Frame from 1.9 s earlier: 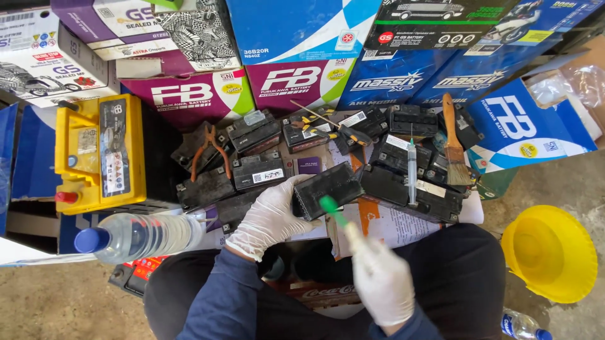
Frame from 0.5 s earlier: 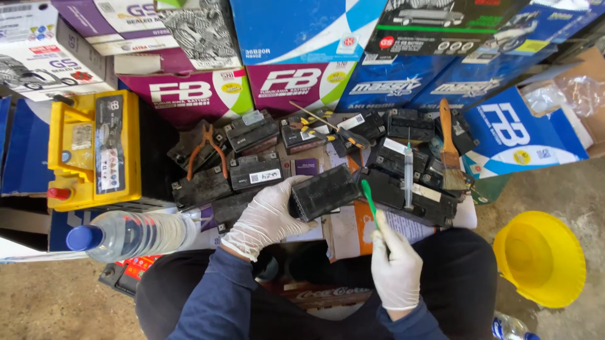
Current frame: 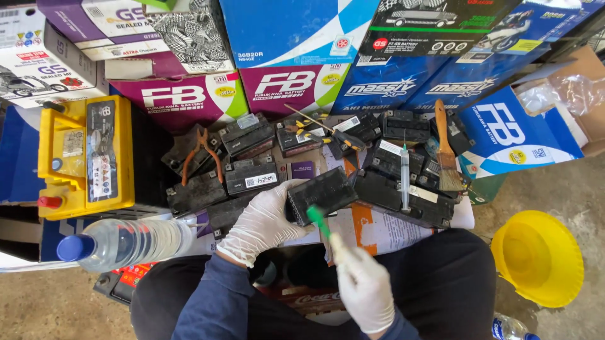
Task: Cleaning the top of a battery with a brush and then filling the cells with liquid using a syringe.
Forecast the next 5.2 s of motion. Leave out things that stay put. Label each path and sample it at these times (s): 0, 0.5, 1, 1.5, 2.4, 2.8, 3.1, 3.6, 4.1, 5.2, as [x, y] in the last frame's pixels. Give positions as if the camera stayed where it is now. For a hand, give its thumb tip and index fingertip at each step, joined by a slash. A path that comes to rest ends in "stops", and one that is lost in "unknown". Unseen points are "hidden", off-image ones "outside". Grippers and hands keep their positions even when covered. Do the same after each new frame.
green toothbrush: [329, 235] [341, 212] [322, 201] [318, 209] [350, 185] [344, 190] [352, 188] [328, 196] [307, 210] [314, 207]
right hand: [342, 260]/[338, 234] [349, 235]/[348, 209] [332, 225]/[324, 197] [331, 231]/[321, 204] [356, 209]/[353, 182] [350, 215]/[348, 185] [362, 212]/[356, 185] [337, 221]/[332, 192] [320, 237]/[311, 206] [323, 233]/[315, 203]

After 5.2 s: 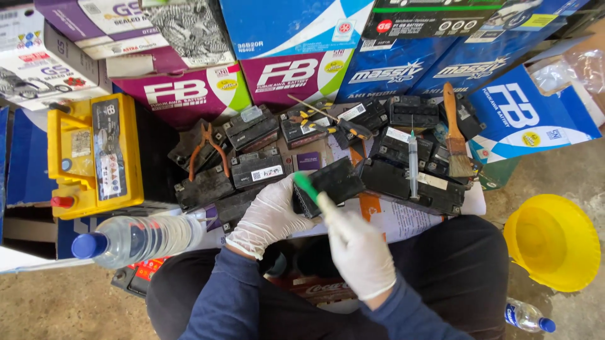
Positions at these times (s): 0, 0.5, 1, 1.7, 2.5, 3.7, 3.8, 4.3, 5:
green toothbrush: [320, 199] [349, 193] [372, 202] [361, 205] [349, 181] [321, 207] [343, 190] [360, 176] [324, 201]
right hand: [330, 224]/[321, 195] [360, 217]/[354, 188] [381, 225]/[375, 201] [370, 231]/[370, 205] [356, 204]/[352, 177] [339, 231]/[326, 202] [356, 215]/[348, 188] [374, 199]/[365, 177] [341, 222]/[324, 203]

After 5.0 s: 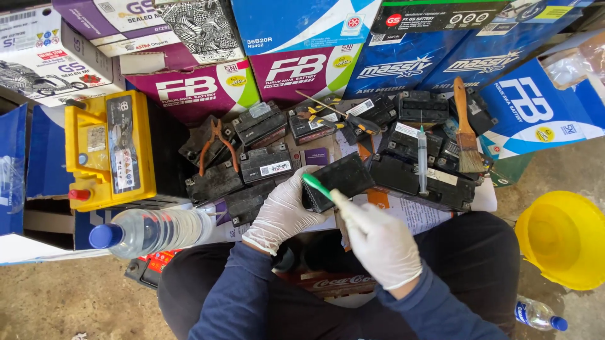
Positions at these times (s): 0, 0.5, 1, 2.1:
green toothbrush: [332, 195] [365, 172] [373, 184] [367, 185]
left hand: [330, 217]/[320, 169] [336, 213]/[314, 168] [338, 211]/[320, 170] [345, 210]/[328, 154]
right hand: [349, 217]/[332, 198] [377, 194]/[369, 168] [380, 202]/[377, 176] [368, 199]/[368, 177]

